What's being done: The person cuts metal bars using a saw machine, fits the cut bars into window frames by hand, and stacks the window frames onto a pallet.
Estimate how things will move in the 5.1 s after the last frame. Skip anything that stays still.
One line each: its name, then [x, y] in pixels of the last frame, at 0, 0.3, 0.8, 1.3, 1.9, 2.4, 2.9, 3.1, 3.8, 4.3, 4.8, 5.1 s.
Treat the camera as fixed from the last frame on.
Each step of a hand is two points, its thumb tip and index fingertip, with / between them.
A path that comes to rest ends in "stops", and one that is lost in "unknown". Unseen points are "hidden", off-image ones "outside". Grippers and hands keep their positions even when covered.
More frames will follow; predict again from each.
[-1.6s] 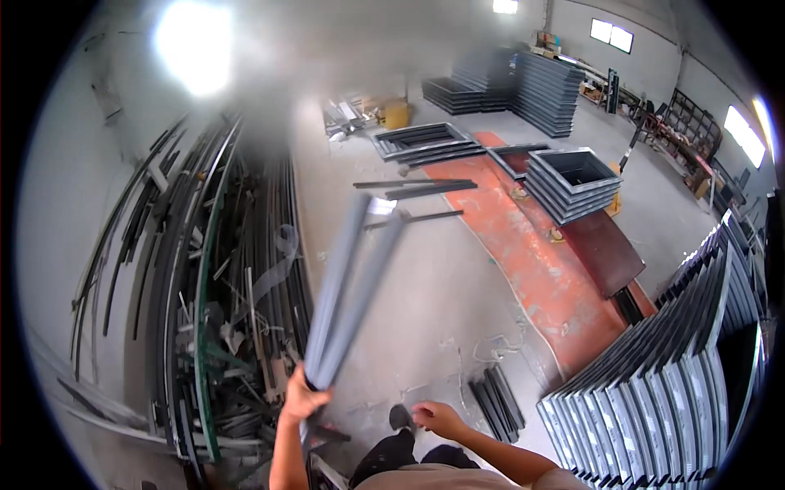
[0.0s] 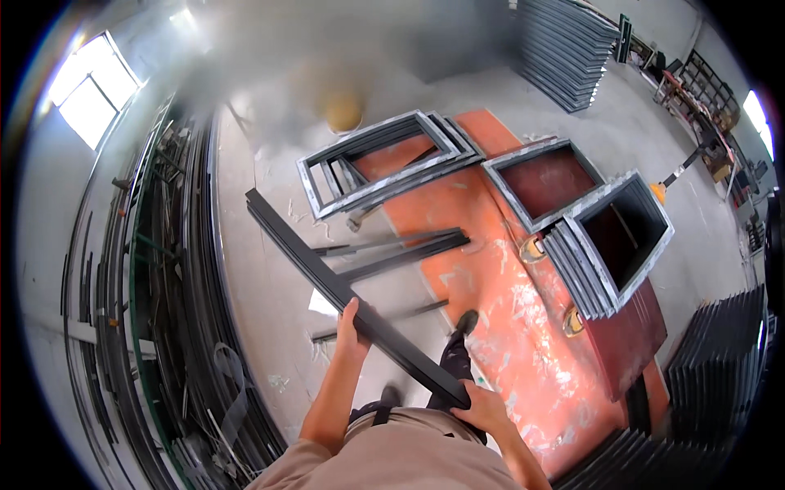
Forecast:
bundle of long dark metal bars: [356, 312] [389, 227] [401, 168] [397, 116] [407, 87] [398, 88] [342, 114] [317, 127] [319, 130] [329, 113] [333, 117] [324, 126]
left hand: [353, 301]/[358, 304] [380, 223]/[384, 229] [383, 177]/[386, 183] [394, 138]/[394, 143] [415, 124]/[418, 129] [418, 137]/[419, 145] [384, 169]/[387, 176] [368, 178]/[373, 184] [360, 171]/[363, 176] [365, 161]/[368, 165] [365, 182]/[369, 186] [348, 195]/[355, 200]
right hand: [450, 412]/[462, 383] [497, 311]/[494, 288] [497, 221]/[486, 208] [478, 160]/[472, 156] [470, 119]/[462, 123] [469, 121]/[461, 125] [436, 146]/[429, 151] [419, 156]/[414, 160] [410, 134]/[401, 142] [416, 132]/[407, 140] [424, 136]/[413, 146] [431, 143]/[422, 151]

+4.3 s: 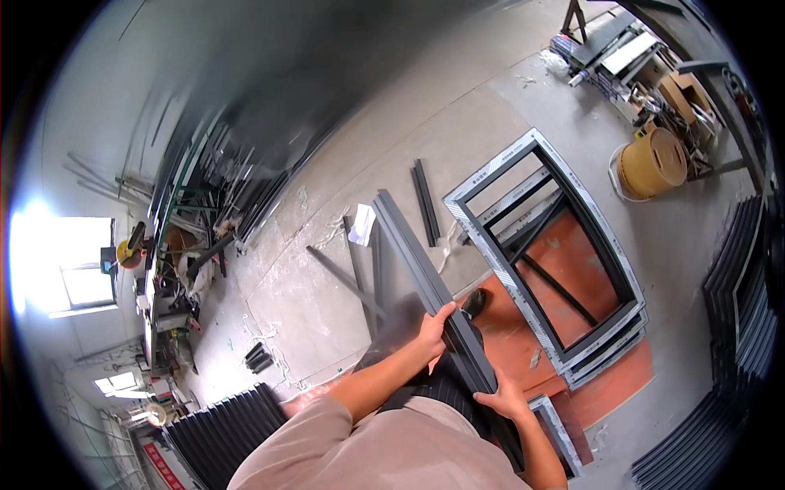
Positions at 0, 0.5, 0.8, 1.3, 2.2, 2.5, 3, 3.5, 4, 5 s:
bundle of long dark metal bars: [433, 292] [433, 296] [428, 273] [423, 219] [459, 244] [460, 236] [487, 202] stops
long dark metal bar: hidden hidden hidden hidden hidden hidden [443, 262] [528, 252] [581, 243] [587, 219]
left hand: [453, 305]/[455, 306] [434, 301]/[434, 304] [422, 274]/[425, 280] [438, 284]/[445, 292] [474, 309]/[475, 313] [466, 297]/[466, 300] [455, 280]/[451, 284] [513, 225]/[516, 232] [558, 207]/[558, 214] [578, 195]/[577, 199]
right hand: [476, 396]/[487, 369] [469, 405]/[480, 375] [462, 408]/[475, 384] [461, 324]/[465, 311] [474, 300]/[485, 288] [476, 295]/[488, 285] [473, 315]/[483, 309] [579, 329]/[592, 325] [607, 266]/[603, 263] [615, 258]/[611, 255]

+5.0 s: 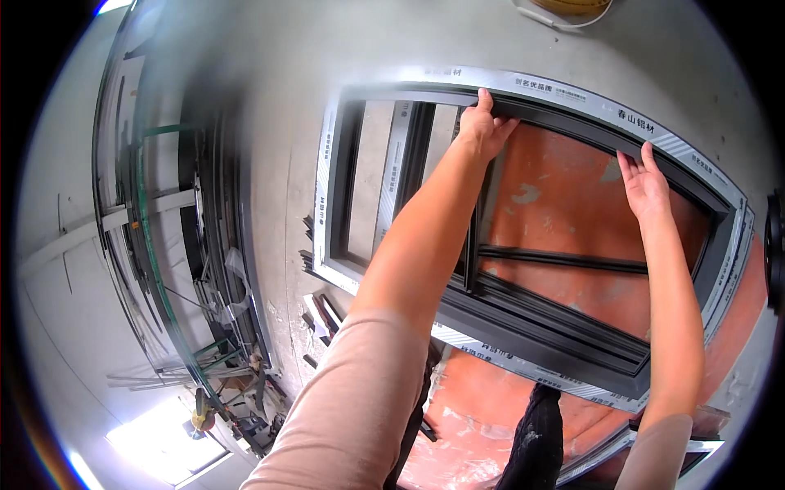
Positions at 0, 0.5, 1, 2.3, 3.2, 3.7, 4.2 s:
long dark metal bar: [540, 113] [540, 111] [534, 106] [603, 138] hidden hidden hidden
gray window frame with white film: [527, 220] [527, 220] [527, 220] [527, 220] [543, 238] [539, 229] [581, 277]
left hand: [484, 87]/[495, 94] [487, 83]/[495, 90] [436, 79]/[451, 82] [543, 108]/[545, 110] [551, 141]/[534, 146] [407, 315]/[424, 313] [413, 354]/[415, 357]
right hand: [646, 142]/[636, 141] [648, 138]/[640, 146] [654, 140]/[645, 145] [721, 200]/[707, 190] [634, 160]/[633, 110] [657, 169]/[658, 124] unknown

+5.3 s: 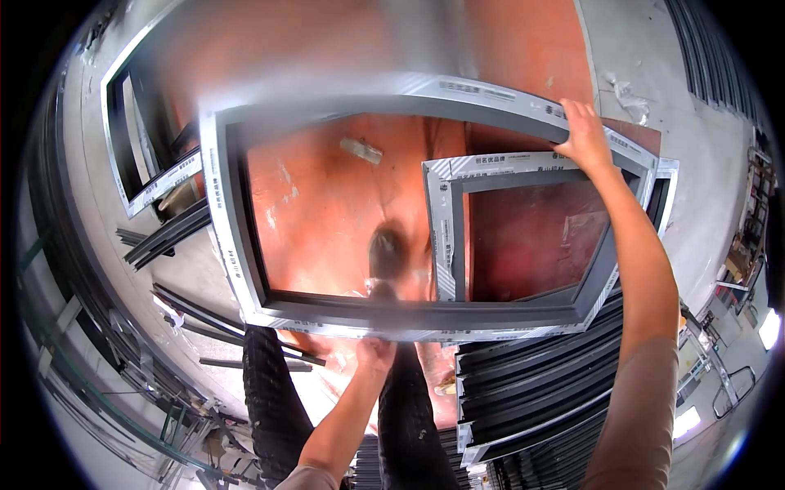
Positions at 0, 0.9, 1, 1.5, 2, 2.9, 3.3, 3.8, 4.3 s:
gray window frame with white film: [429, 206] [463, 200] [462, 201] [472, 214] [537, 241] [571, 261] [574, 239] stops
left hand: [378, 338]/[378, 319] [224, 217]/[219, 209] [243, 156]/[242, 160] [274, 182]/[279, 187] [410, 256]/[414, 263] [318, 346]/[322, 345] [208, 359]/[215, 348] [195, 302]/[203, 296] [137, 194]/[125, 198]
right hand: [560, 140]/[562, 101] [410, 296]/[409, 278] [412, 295]/[410, 280] [455, 315]/[450, 298] [532, 328]/[532, 318] [441, 286]/[479, 266] [463, 292]/[476, 289] [272, 202]/[278, 193] [168, 144]/[184, 122]

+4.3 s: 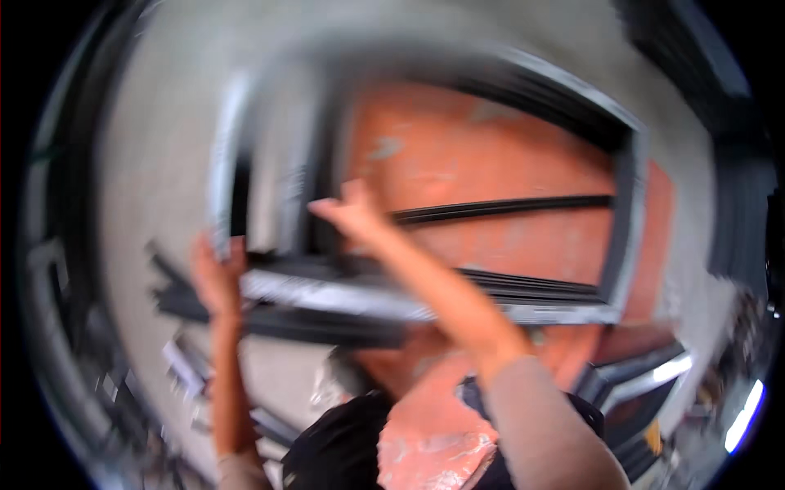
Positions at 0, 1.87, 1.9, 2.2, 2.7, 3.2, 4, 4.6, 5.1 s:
short dark metal bar: [325, 178] [264, 192] [266, 193] [261, 193] [254, 193] [251, 187] [250, 202] stops
long dark metal bar: hidden hidden hidden hidden hidden hidden [271, 342] [303, 365] [483, 179]
left hand: [236, 242]/[210, 234] [258, 252]/[223, 226] [271, 258]/[221, 227] [273, 279]/[224, 245] [263, 267]/[218, 253] [258, 268]/[227, 259] [235, 351]/[227, 347] [220, 362]/[211, 348] [347, 281]/[297, 255]
right hand: [322, 207]/[348, 189] [265, 220]/[274, 221] [266, 227]/[274, 227] [261, 230]/[270, 234] [252, 232]/[256, 229] [247, 218]/[256, 211] [330, 344]/[330, 328] [422, 359]/[406, 354] [555, 293]/[565, 273]

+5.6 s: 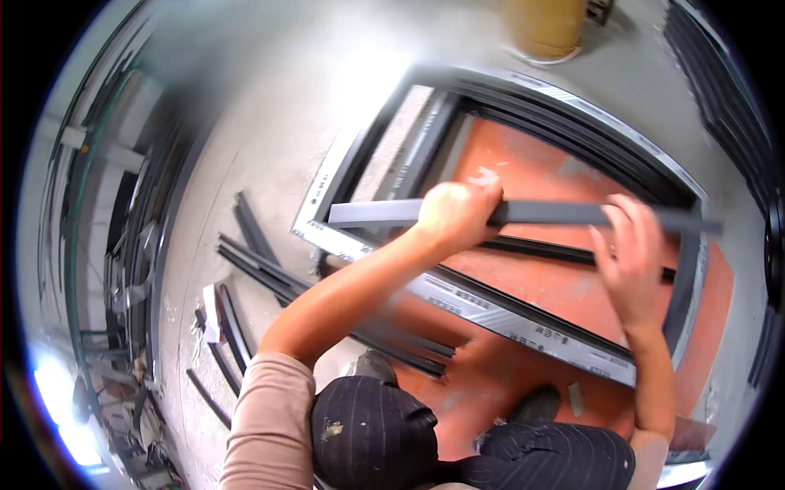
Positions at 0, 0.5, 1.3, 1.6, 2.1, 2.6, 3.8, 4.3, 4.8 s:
long dark metal bar: [521, 213] [492, 274] [517, 305] [517, 313] [513, 315] [493, 307] [490, 299] stops
long dark metal bar: hidden hidden hidden hidden hidden hidden [320, 306] [429, 260] [583, 166]
left hand: [494, 223]/[488, 205] [457, 279]/[445, 253] [424, 265]/[403, 251] [431, 272]/[408, 259] [436, 280]/[417, 259] [395, 286]/[416, 256] [357, 324]/[358, 308] [303, 268]/[305, 245] [460, 139]/[470, 117]
right hand: [589, 238]/[609, 204] [606, 331]/[612, 314] [578, 323]/[589, 312] [569, 333]/[575, 325] [574, 336]/[566, 328] [579, 342]/[573, 324] [424, 359]/[421, 336] [608, 276]/[621, 249] [657, 188]/[644, 184]

